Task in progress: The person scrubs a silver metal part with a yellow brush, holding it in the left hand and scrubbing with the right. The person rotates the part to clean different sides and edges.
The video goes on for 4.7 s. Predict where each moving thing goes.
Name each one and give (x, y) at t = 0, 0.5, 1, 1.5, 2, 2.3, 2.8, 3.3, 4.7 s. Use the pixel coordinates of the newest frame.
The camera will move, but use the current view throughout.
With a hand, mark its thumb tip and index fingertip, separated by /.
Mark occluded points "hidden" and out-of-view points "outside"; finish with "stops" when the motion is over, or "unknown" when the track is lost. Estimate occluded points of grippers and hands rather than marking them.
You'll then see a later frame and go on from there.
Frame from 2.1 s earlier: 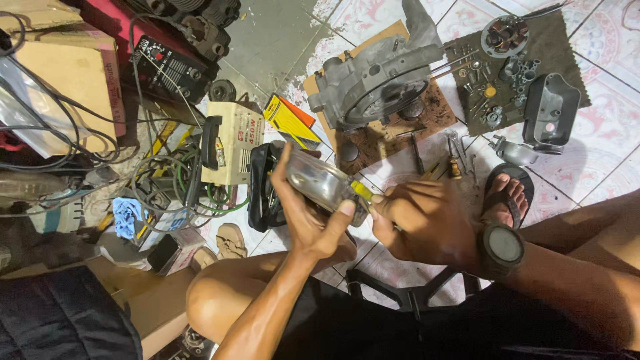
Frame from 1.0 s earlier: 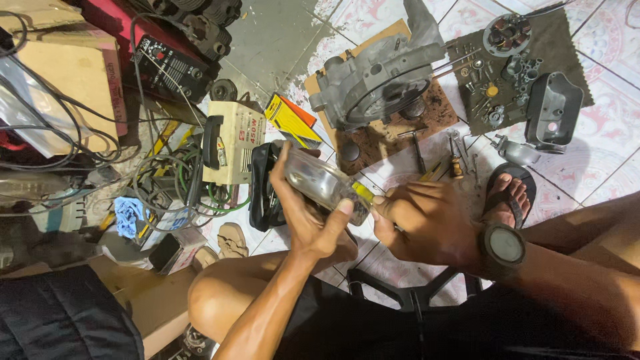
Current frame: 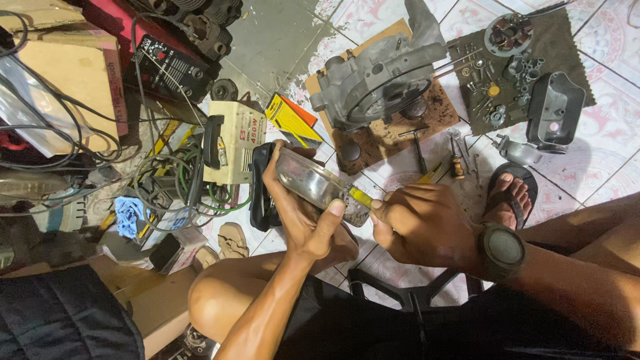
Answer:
silver metal cover: (316, 183) (325, 182) (339, 185) (322, 173) (332, 178) (329, 177) (330, 179) (321, 178) (331, 180)
yellow brush: (368, 201) (374, 197) (381, 188) stops
left hand: (346, 206)/(277, 143) (358, 210)/(290, 144) (366, 214)/(306, 148) (357, 199)/(285, 140) (366, 199)/(297, 144) (364, 199)/(295, 143) (361, 203)/(295, 145) (352, 200)/(285, 144) (348, 202)/(311, 147)
right hand: (378, 215)/(382, 219) (384, 211)/(390, 215) (384, 205)/(386, 205) (383, 199)/(390, 202) (385, 197)/(388, 193) (388, 199)/(392, 198) (387, 201)/(390, 197) (389, 205)/(394, 208) (384, 197)/(408, 208)

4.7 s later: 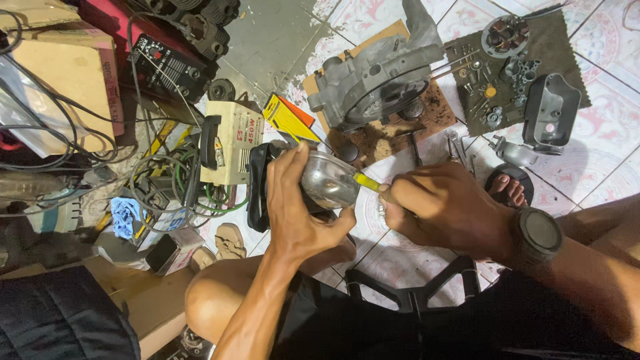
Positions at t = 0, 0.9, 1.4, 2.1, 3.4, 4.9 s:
yellow brush: (378, 187) (379, 184) (379, 185) (379, 186) (380, 183) (401, 177)
right hand: (382, 198)/(406, 209) (379, 198)/(402, 212) (382, 197)/(406, 210) (382, 197)/(406, 208) (384, 195)/(406, 207) (398, 193)/(409, 197)

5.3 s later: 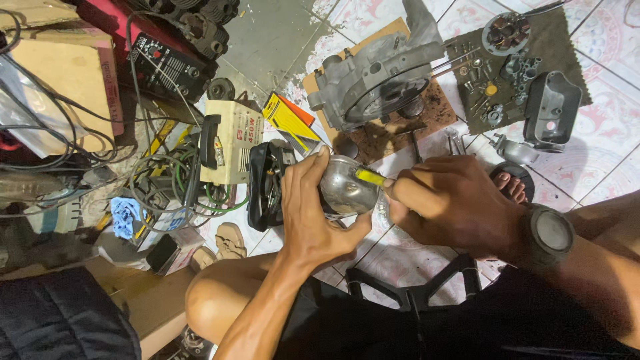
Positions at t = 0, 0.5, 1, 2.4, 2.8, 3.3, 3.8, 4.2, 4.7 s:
silver metal cover: (348, 186) (332, 179) (346, 184) (350, 185) (343, 183) (335, 178) (338, 182) (325, 176) (331, 180)
left hand: (362, 206)/(318, 152) (353, 199)/(306, 147) (360, 203)/(318, 154) (363, 204)/(323, 154) (361, 205)/(316, 152) (357, 202)/(308, 148) (362, 204)/(308, 148) (359, 199)/(291, 145) (360, 199)/(293, 150)

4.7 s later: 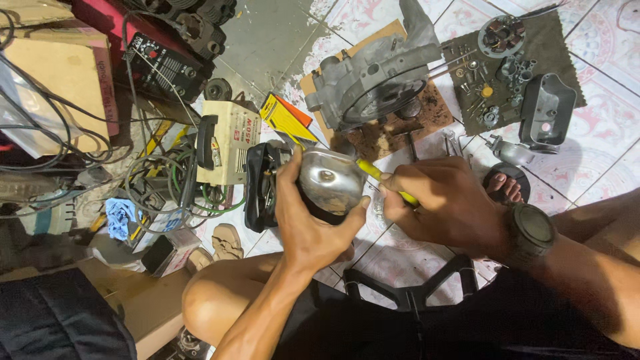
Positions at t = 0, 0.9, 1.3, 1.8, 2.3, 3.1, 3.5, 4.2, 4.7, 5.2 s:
silver metal cover: (331, 181) (317, 177) (326, 179) (320, 178) (329, 181) (332, 182) (337, 183) stops
yellow brush: (385, 180) (381, 193) (383, 186) (384, 190) (385, 188) stops
left hand: (360, 200)/(293, 151) (353, 195)/(280, 148) (358, 200)/(288, 150) (351, 197)/(282, 146) (348, 197)/(297, 152) (348, 196)/(297, 154) (350, 197)/(304, 155) (352, 199)/(306, 155) (355, 201)/(309, 154) (354, 201)/(313, 153)
right hand: (389, 191)/(404, 202) (382, 203)/(399, 206) (379, 198)/(394, 199) (382, 203)/(386, 201) (388, 199)/(390, 205) (391, 200)/(394, 200) (388, 200)/(390, 200) (393, 201)/(392, 197) (392, 202)/(389, 199) (390, 198)/(395, 200)

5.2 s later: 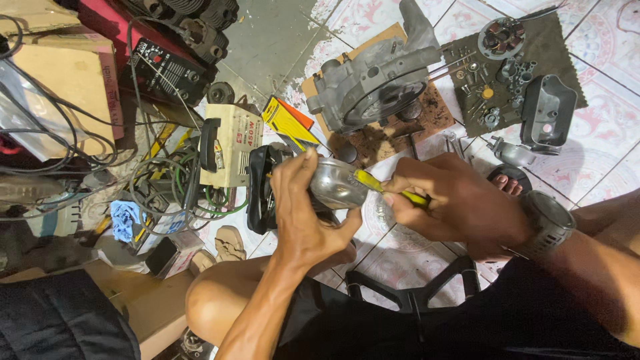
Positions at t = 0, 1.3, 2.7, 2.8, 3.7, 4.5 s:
yellow brush: (387, 189) (387, 189) (387, 188) (388, 188) (389, 188) (392, 165)
right hand: (388, 199)/(392, 201) (386, 199)/(391, 205) (387, 201)/(391, 203) (385, 202)/(392, 203) (387, 199)/(394, 204) (395, 181)/(400, 152)

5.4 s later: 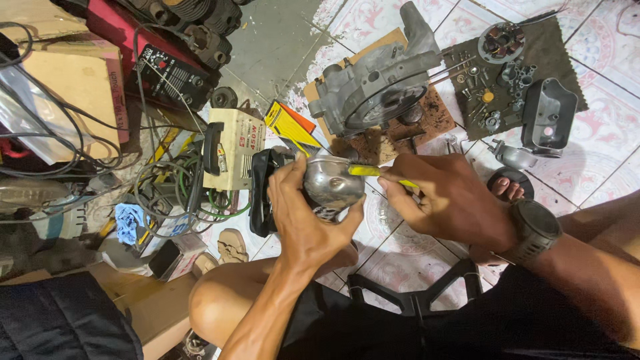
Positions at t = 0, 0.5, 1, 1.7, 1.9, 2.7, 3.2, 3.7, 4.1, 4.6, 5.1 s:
silver metal cover: (334, 183) (340, 185) (335, 183) (328, 181) (336, 183) (316, 179) (322, 179) (315, 179) (319, 179) (321, 180) (345, 185)
left hand: (359, 197)/(302, 158) (361, 199)/(307, 159) (361, 200)/(304, 158) (355, 198)/(296, 158) (363, 200)/(298, 156) (353, 195)/(284, 160) (357, 194)/(286, 161) (353, 193)/(283, 162) (355, 194)/(286, 161) (355, 198)/(285, 157) (368, 203)/(309, 159)
right hand: (385, 186)/(382, 175) (382, 181)/(377, 171) (382, 181)/(376, 167) (383, 181)/(379, 167) (380, 183)/(377, 164) (376, 185)/(385, 180) (376, 184)/(387, 185) (374, 191)/(373, 186) (375, 188)/(377, 188) (381, 183)/(384, 182) (381, 187)/(373, 172)

